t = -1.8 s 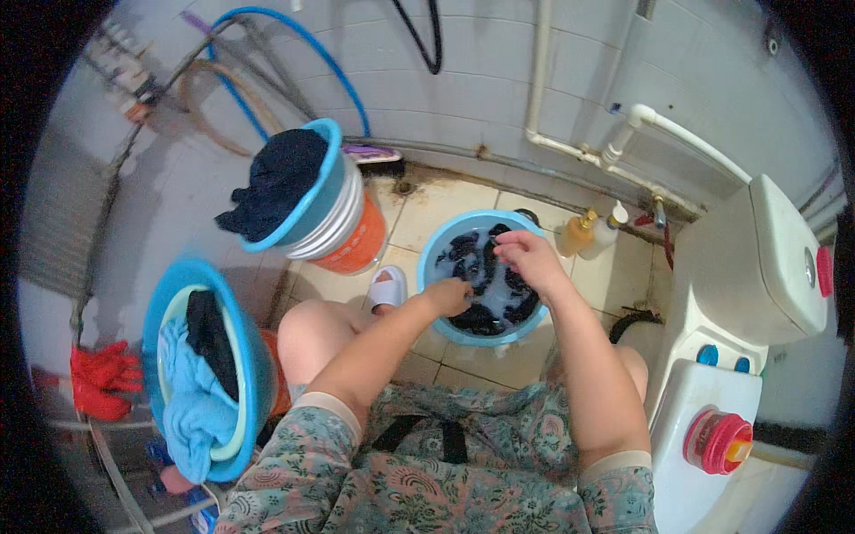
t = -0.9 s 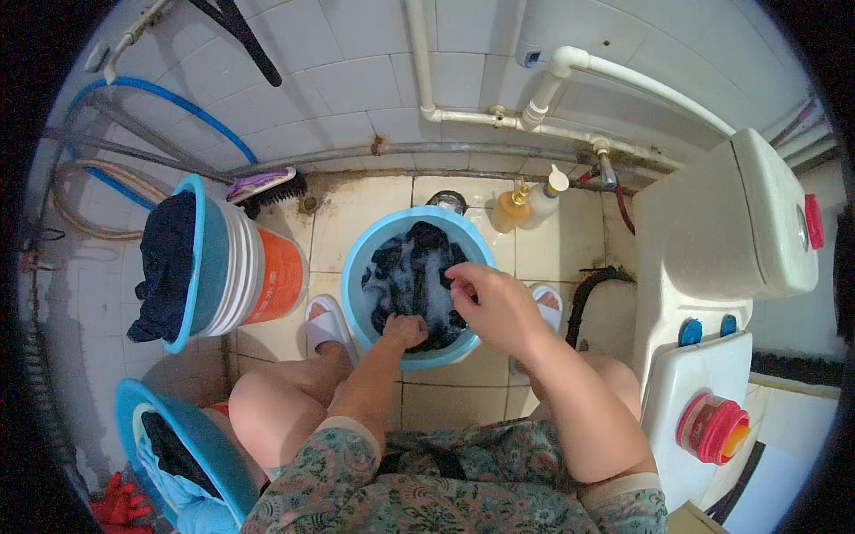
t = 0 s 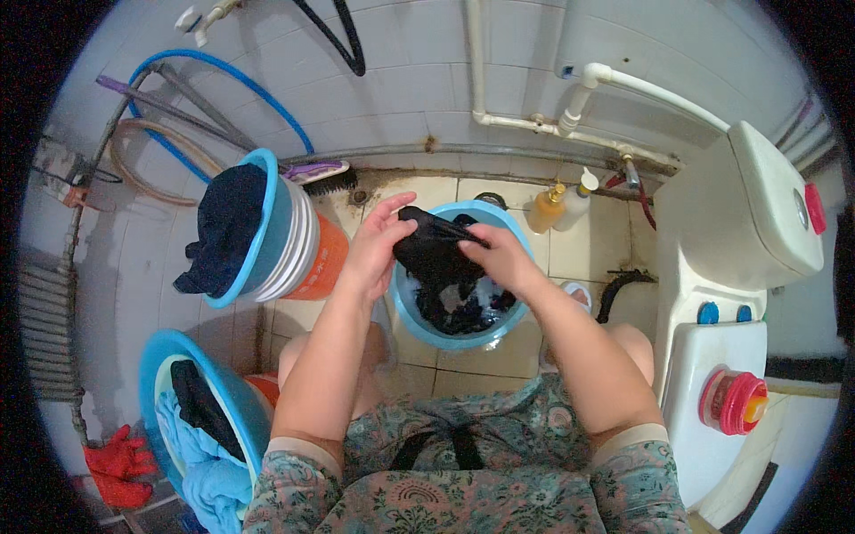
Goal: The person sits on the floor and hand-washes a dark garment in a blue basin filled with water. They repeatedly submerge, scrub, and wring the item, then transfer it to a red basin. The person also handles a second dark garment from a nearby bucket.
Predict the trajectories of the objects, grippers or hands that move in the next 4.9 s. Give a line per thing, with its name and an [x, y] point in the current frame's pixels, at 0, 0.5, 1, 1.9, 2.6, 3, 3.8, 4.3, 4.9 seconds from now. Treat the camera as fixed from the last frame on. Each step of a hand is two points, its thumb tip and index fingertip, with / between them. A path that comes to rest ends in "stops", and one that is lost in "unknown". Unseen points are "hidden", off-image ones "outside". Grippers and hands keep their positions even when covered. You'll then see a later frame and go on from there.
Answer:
large black garment: [458, 310] [458, 310] [458, 310] [458, 310] [458, 310] [458, 310] [457, 299] [448, 281] [433, 242]
black underwear: [436, 251] [473, 231] [485, 234] [442, 229] [456, 254] [478, 255] [516, 223] [507, 244] [496, 268]
left hand: [414, 223]/[414, 197] [430, 261]/[429, 253] [404, 252]/[392, 247] [413, 196]/[408, 180] [423, 261]/[423, 219] [462, 248]/[457, 239] [449, 328]/[453, 311] [414, 253]/[422, 249] [402, 189]/[414, 182]
right hand: [460, 246]/[459, 244] [520, 181]/[509, 189] [593, 163]/[577, 166] [495, 229]/[497, 236] [474, 221]/[468, 226] [482, 208]/[474, 216] [529, 201]/[517, 210] [510, 215]/[508, 225] [493, 237]/[495, 239]

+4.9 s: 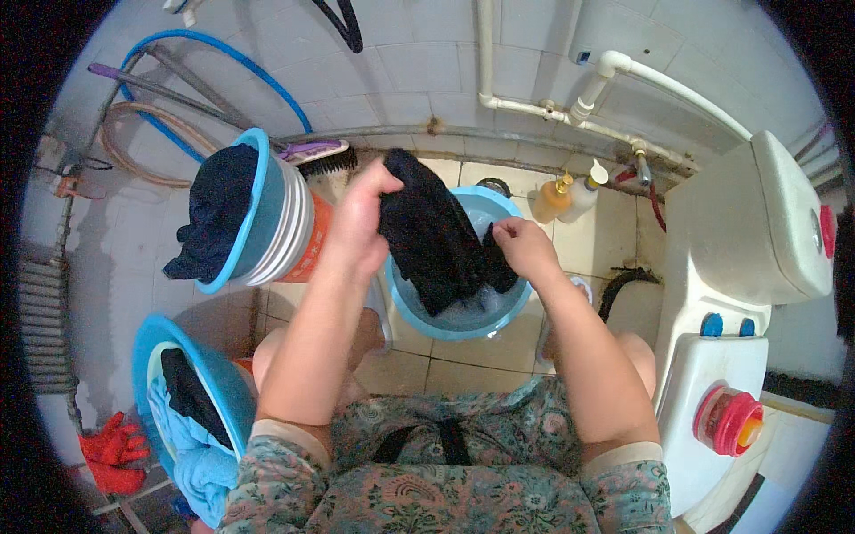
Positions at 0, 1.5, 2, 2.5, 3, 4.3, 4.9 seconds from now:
large black garment: [430, 235] [448, 228] [405, 230] [415, 279] [450, 249] [473, 256] [422, 274]
black underwear: [497, 262] hidden [487, 294] hidden hidden hidden hidden
left hand: [397, 177]/[412, 169] [389, 169]/[423, 166] [295, 197]/[337, 172] [422, 221]/[460, 217] [438, 246]/[447, 244] [453, 258]/[438, 221] [412, 225]/[420, 207]
right hand: [496, 229]/[498, 231] [481, 290]/[503, 238] [504, 197]/[490, 191] [410, 349]/[402, 312] [492, 213]/[492, 201] [518, 202]/[511, 174] [483, 247]/[471, 201]

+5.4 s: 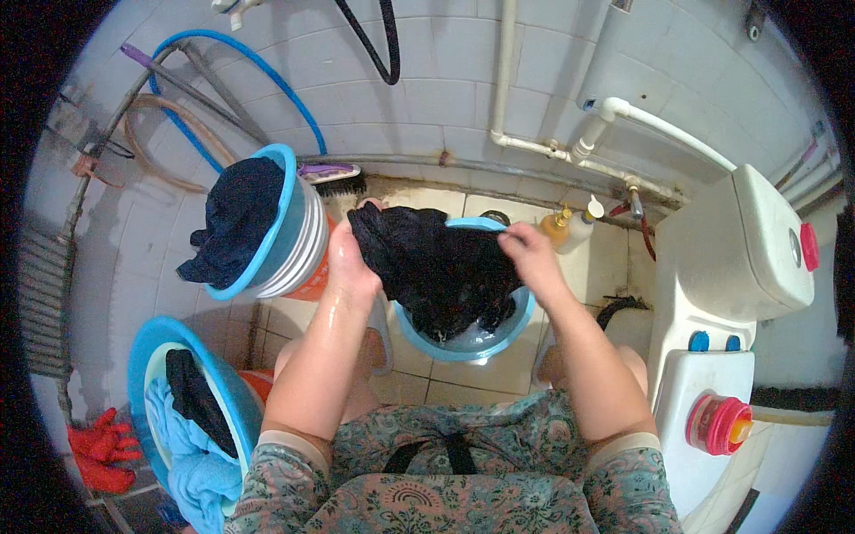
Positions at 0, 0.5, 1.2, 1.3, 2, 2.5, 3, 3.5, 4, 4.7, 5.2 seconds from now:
large black garment: [441, 267] [461, 292] [453, 257] [452, 260] [450, 270] [455, 249] [412, 246] [460, 285] [462, 158] [469, 283] [465, 288]
left hand: [375, 208]/[382, 212] [487, 283]/[484, 242] [394, 246]/[406, 217] [407, 253]/[416, 216] [427, 240]/[433, 221] [394, 224]/[404, 197] [346, 200]/[361, 177] [447, 262]/[448, 246] outside [422, 234]/[429, 229] [388, 213]/[385, 195]
right hand: [502, 238]/[500, 235] [473, 267]/[465, 246] [498, 229]/[499, 226] [492, 235]/[495, 231] [515, 248]/[512, 245] [546, 216]/[541, 211] [516, 261]/[511, 251] [473, 259]/[472, 249] [479, 319]/[499, 248] [494, 252]/[497, 237] [460, 304]/[445, 280]

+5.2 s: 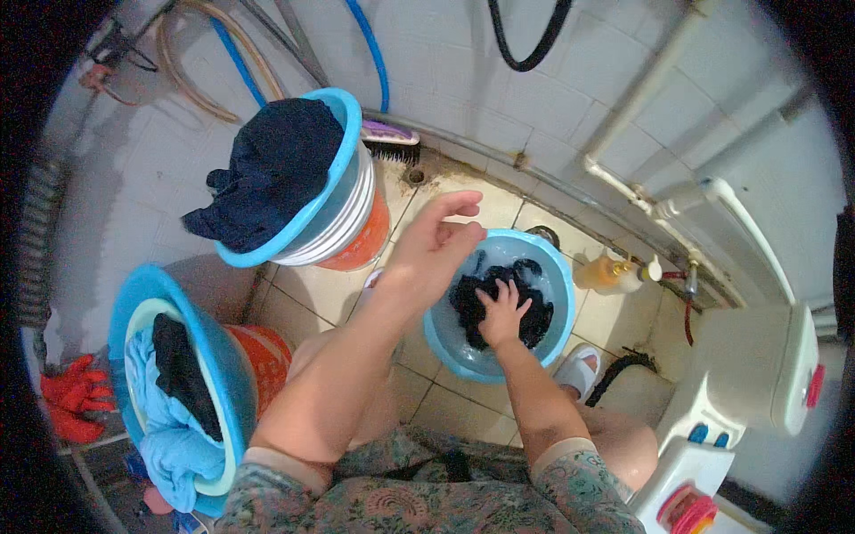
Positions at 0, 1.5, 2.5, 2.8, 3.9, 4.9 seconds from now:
large black garment: [500, 307] [503, 303] [527, 310] [559, 335] [516, 289] [499, 351]
left hand: [473, 234]/[470, 205] [489, 238]/[500, 231] [477, 238]/[489, 231] [469, 235]/[480, 223] [494, 299]/[493, 266] [535, 299]/[571, 309]
right hand: [490, 322]/[481, 292] [530, 307]/[518, 269] [575, 317]/[565, 293] [603, 337]/[614, 300] [527, 310]/[521, 296] [525, 368]/[523, 347]

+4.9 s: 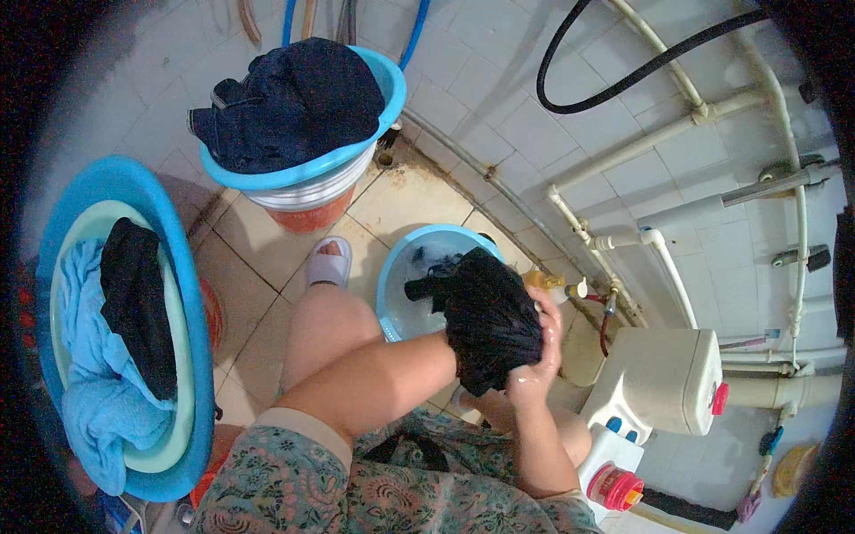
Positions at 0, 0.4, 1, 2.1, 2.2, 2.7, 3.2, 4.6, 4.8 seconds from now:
large black garment: [489, 318] [500, 297] [456, 287] [500, 307] [493, 304] [489, 297] [486, 296] [465, 318] [459, 311]
left hand: [517, 282]/[540, 296] [511, 287]/[521, 289] [470, 265]/[449, 253] [504, 239]/[527, 269] [505, 247]/[519, 266] [496, 260]/[494, 250] [506, 300]/[522, 266] [497, 302]/[496, 286] [476, 309]/[479, 291]
right hand: [526, 327]/[527, 309] [532, 277]/[533, 267] [492, 311]/[503, 285] [524, 341]/[532, 327] [506, 332]/[522, 323] [527, 265]/[520, 272] [503, 314]/[534, 268] [498, 316]/[508, 288] [505, 310]/[510, 291]

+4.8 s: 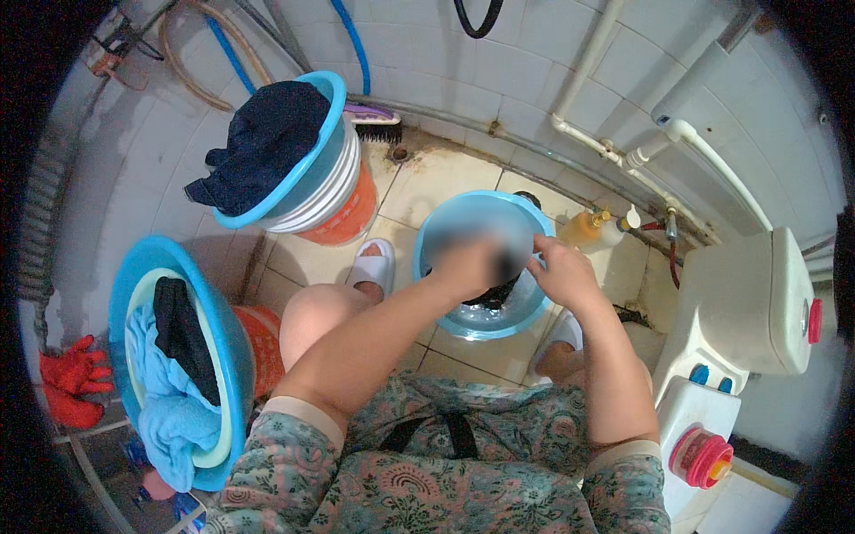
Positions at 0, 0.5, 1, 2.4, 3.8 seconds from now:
light blue wash basin: [484, 266] [489, 268] [495, 273] [520, 301] [412, 405]
large black garment: [488, 276] [500, 313] stops
left hand: [501, 270]/[499, 250] [476, 286]/[480, 266] [479, 319]/[481, 294] [420, 232]/[424, 223] [299, 450]/[292, 440]
right hand: [529, 263]/[533, 241] [554, 262]/[560, 245] [570, 263]/[577, 248] [562, 275]/[568, 262] [278, 393]/[272, 383]

